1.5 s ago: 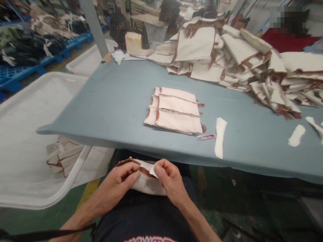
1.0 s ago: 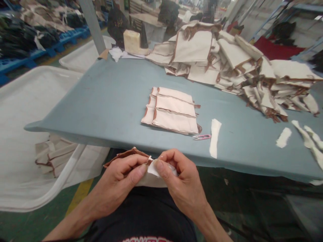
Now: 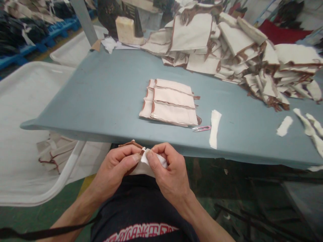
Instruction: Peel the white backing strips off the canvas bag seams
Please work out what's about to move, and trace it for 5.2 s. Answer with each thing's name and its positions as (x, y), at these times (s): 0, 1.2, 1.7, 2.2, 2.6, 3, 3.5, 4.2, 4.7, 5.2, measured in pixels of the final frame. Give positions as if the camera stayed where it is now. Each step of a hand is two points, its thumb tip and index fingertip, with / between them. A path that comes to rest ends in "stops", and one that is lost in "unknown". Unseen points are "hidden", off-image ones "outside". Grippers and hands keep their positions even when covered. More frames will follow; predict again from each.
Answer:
cream canvas bag with brown lining: (137, 161) (137, 159) (136, 169) (137, 172) (131, 178) (133, 191) (136, 180) (135, 183) (135, 186) (136, 181)
white backing strip: (150, 158) (147, 176) (139, 169) (143, 166) (151, 190) (155, 213) (152, 207) (152, 207) (149, 214) (151, 207)
left hand: (141, 156)/(143, 165) (146, 164)/(146, 173) (148, 167)/(139, 179) (136, 156)/(137, 168) (140, 159)/(142, 173) (145, 180)/(138, 198) (142, 178)/(139, 193) (140, 176)/(146, 184) (136, 180)/(150, 180) (134, 178)/(152, 175)
right hand: (148, 152)/(151, 159) (147, 156)/(153, 168) (138, 161)/(145, 171) (146, 169)/(150, 174) (177, 172)/(177, 169) (127, 215)/(134, 164) (138, 199)/(160, 182) (146, 182)/(158, 191) (149, 184)/(155, 193) (154, 175)/(151, 181)

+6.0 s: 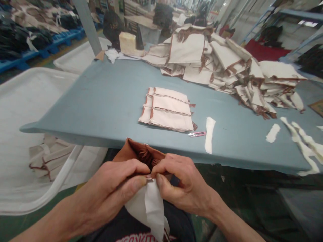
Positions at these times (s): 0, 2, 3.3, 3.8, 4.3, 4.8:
cream canvas bag with brown lining: (139, 185) (147, 192) (148, 189) (159, 195) (154, 199) (146, 200)
right hand: (163, 176)/(153, 183) (163, 179)/(169, 176) (161, 163)/(161, 164) (162, 174)/(174, 175) (161, 172)/(168, 175) (160, 172)/(160, 181)

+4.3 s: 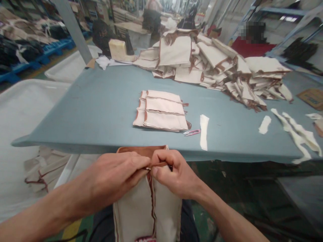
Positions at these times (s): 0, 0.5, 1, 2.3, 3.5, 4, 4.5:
cream canvas bag with brown lining: (147, 200) (139, 202) (137, 201) (141, 198) (146, 203) (150, 204) (146, 204)
left hand: (139, 168)/(145, 172) (137, 171)/(128, 186) (144, 176)/(135, 185) (110, 159)/(109, 175) (146, 173)/(141, 182) (141, 170)/(146, 180) (136, 166)/(139, 176)
right hand: (154, 173)/(160, 176) (153, 174)/(154, 182) (152, 176)/(152, 187) (161, 178)/(169, 179) (155, 173)/(157, 177) (155, 171)/(158, 175) (149, 171)/(155, 172)

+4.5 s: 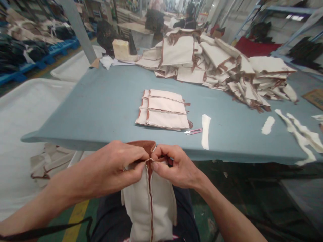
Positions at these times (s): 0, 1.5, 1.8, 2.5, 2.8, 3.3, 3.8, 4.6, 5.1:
cream canvas bag with brown lining: (149, 196) (142, 191) (149, 194) (150, 199) (148, 197) (151, 194) (143, 196) (143, 195) (141, 189)
right hand: (152, 166)/(157, 167) (149, 167)/(152, 174) (146, 169)/(153, 172) (156, 172)/(156, 181) (156, 172)/(154, 178) (149, 168)/(154, 177) (155, 170)/(168, 166) (149, 171)/(157, 173) (142, 187)/(157, 170)

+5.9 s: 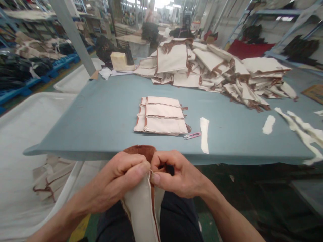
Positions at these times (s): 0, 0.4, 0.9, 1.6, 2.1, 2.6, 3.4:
cream canvas bag with brown lining: (142, 198) (141, 200) (142, 202) (141, 201) (145, 181) (146, 159) (175, 173)
left hand: (151, 168)/(133, 187) (142, 174)/(140, 189) (133, 170)/(131, 184) (136, 174)/(131, 189) unknown
right hand: (139, 188)/(159, 180) (145, 182)/(157, 182) (150, 177)/(156, 181) (143, 174)/(147, 176) (157, 157)/(159, 160) (181, 159)/(186, 164) (206, 149)/(205, 148)

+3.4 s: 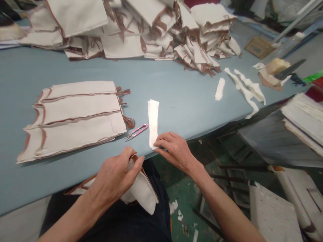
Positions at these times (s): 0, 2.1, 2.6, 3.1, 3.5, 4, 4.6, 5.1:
cream canvas bag with brown lining: (129, 187) (128, 183) (128, 183) (128, 183) (108, 213) outside (100, 240) (99, 236)
white backing strip: (153, 124) hidden (126, 76) hidden (22, 217) outside hidden outside
left hand: (138, 157)/(134, 161) (151, 155)/(155, 144) (147, 148)/(152, 139) (86, 165)/(102, 145) unknown

